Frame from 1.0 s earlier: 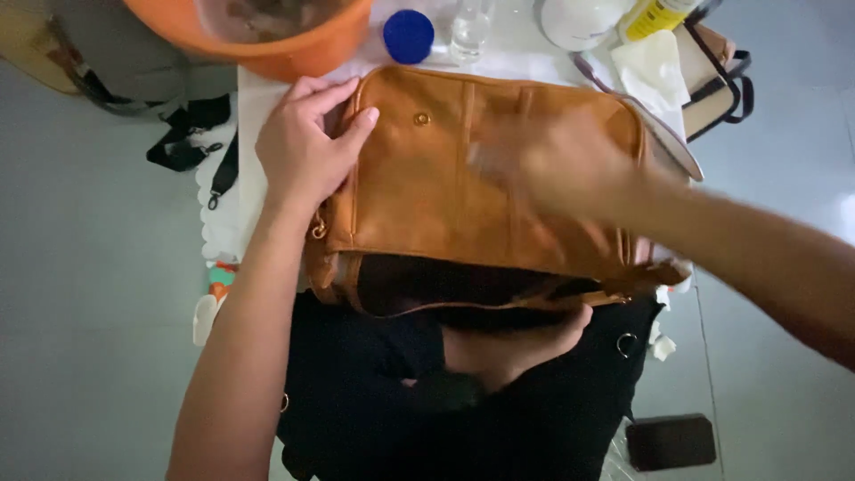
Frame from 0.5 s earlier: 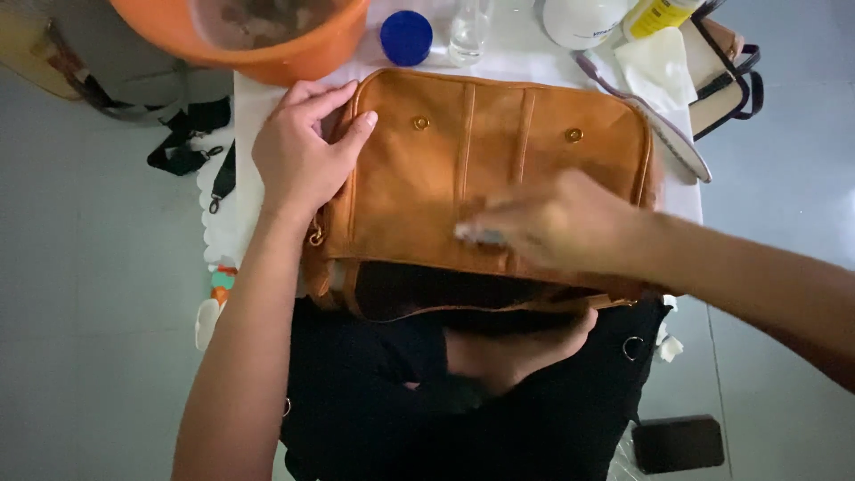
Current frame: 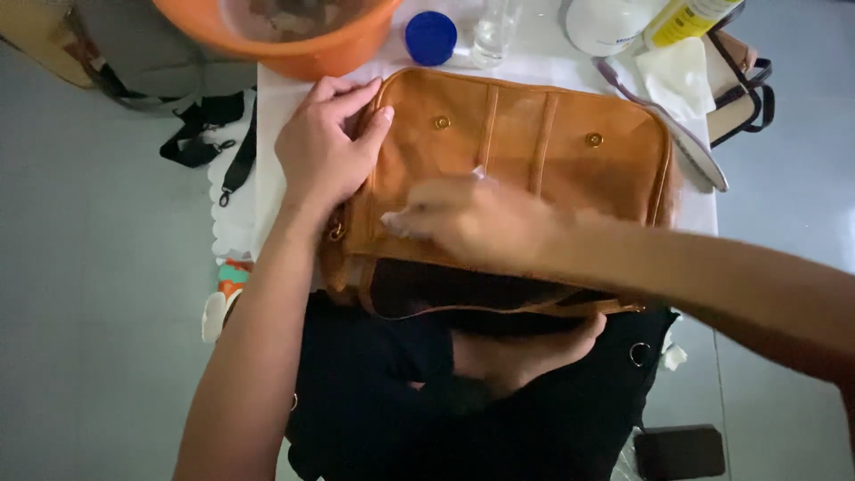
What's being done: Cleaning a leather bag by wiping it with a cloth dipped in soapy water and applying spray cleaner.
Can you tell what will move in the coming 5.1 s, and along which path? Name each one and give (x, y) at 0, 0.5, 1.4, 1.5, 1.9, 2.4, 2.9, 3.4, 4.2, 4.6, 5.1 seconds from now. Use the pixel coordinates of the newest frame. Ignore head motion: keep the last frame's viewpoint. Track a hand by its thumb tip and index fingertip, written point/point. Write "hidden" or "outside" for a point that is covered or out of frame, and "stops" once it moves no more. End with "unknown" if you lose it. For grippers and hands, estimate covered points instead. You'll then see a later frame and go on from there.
small crumpled gray-white cloth: (398, 223) (403, 173) (414, 227) (399, 192) (411, 85) (526, 124) (617, 156) (630, 130) (661, 141) (732, 187) (652, 223)
left hand: (384, 114)/(378, 86) (383, 115)/(378, 86) (375, 100)/(374, 86) (371, 94)/(372, 88) (374, 98)/(379, 88) (375, 98)/(382, 81) (373, 98)/(380, 80) (372, 97)/(375, 84) (371, 95)/(373, 83) (553, 169)/(577, 144) (652, 243)/(638, 154)
right hand: (431, 219)/(395, 210) (423, 188)/(401, 180) (430, 228)/(404, 214) (419, 197)/(394, 175) (428, 80)/(433, 87) (536, 132)/(539, 132) (625, 165)/(637, 168) (652, 131)/(654, 116) (687, 150)/(671, 140) (716, 191)/(721, 179) (661, 225)/(645, 212)

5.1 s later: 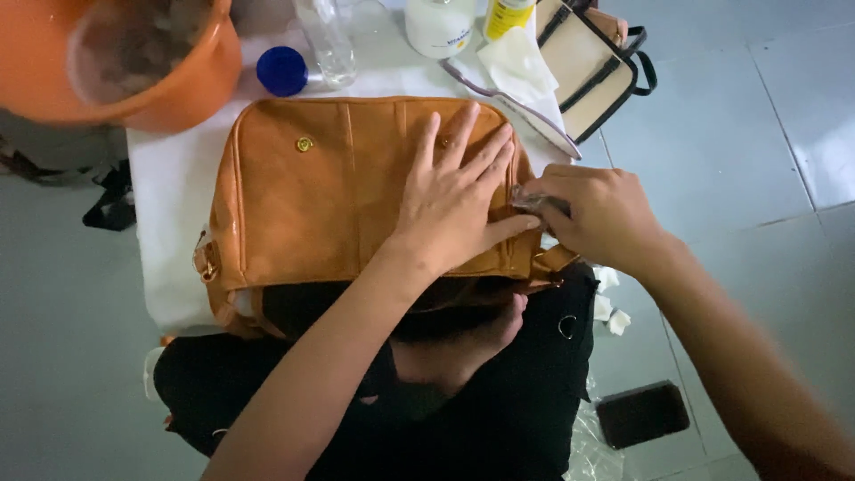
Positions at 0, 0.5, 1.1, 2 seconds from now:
small crumpled gray-white cloth: (534, 202) (529, 182) (539, 212) (508, 137)
left hand: (536, 221)/(508, 139) (534, 223)/(507, 141) (540, 229)/(503, 138) (531, 228)/(474, 128)
right hand: (543, 202)/(526, 192) (543, 187)/(524, 180) (554, 211)/(532, 201) (522, 144)/(515, 134)

